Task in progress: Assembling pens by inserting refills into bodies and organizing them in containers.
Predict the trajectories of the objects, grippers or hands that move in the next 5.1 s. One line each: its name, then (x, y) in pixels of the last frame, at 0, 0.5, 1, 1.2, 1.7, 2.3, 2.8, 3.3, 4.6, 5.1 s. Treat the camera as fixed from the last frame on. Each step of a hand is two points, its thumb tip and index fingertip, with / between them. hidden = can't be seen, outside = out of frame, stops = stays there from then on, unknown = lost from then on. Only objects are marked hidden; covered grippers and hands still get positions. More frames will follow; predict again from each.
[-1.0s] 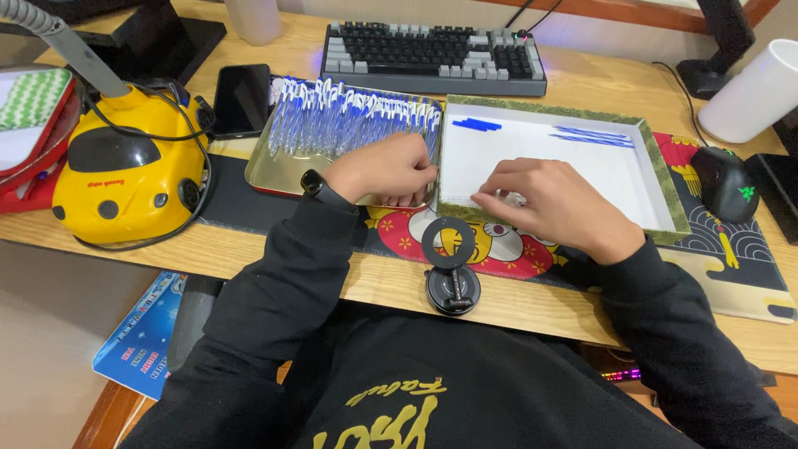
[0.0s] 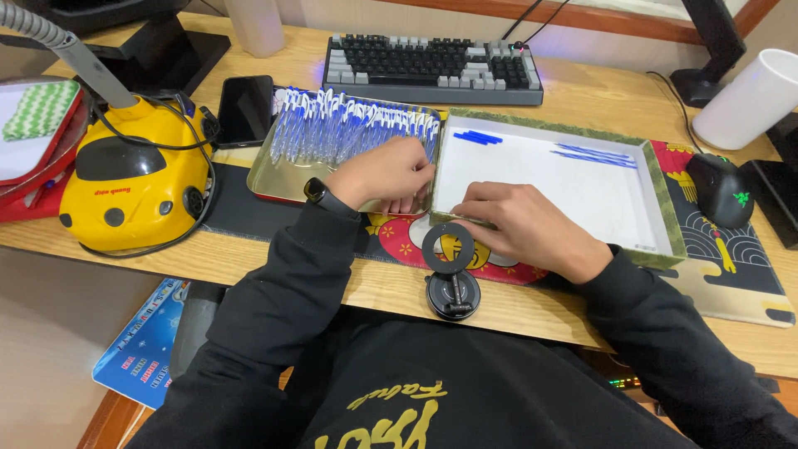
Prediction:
left hand: (430, 180)/(418, 209) (428, 133)/(419, 160) (414, 159)/(406, 151) (406, 156)/(401, 153) (414, 168)/(404, 156) (408, 161)/(405, 157) (391, 128)/(398, 126) (452, 117)/(480, 111) (481, 146)/(501, 130) (481, 144)/(503, 128)
right hand: (460, 225)/(460, 223) (454, 220)/(456, 222) (457, 227)/(449, 222) (456, 228)/(448, 221) (454, 230)/(450, 222) (453, 230)/(453, 226) (456, 209)/(450, 206) (502, 171)/(500, 132) (496, 171)/(472, 163) (490, 191)/(468, 190)

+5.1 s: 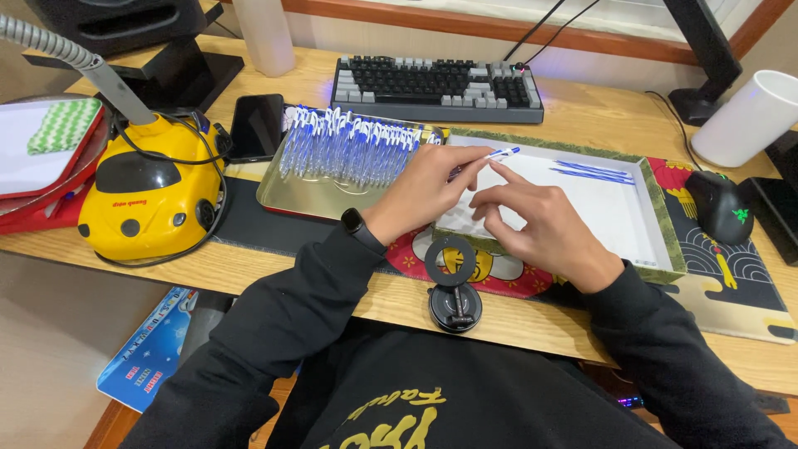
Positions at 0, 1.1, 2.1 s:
left hand: (481, 161)/(503, 146) (482, 168)/(499, 148) (477, 182)/(505, 152)
right hand: (489, 206)/(468, 205) (490, 202)/(476, 208) (499, 198)/(487, 206)

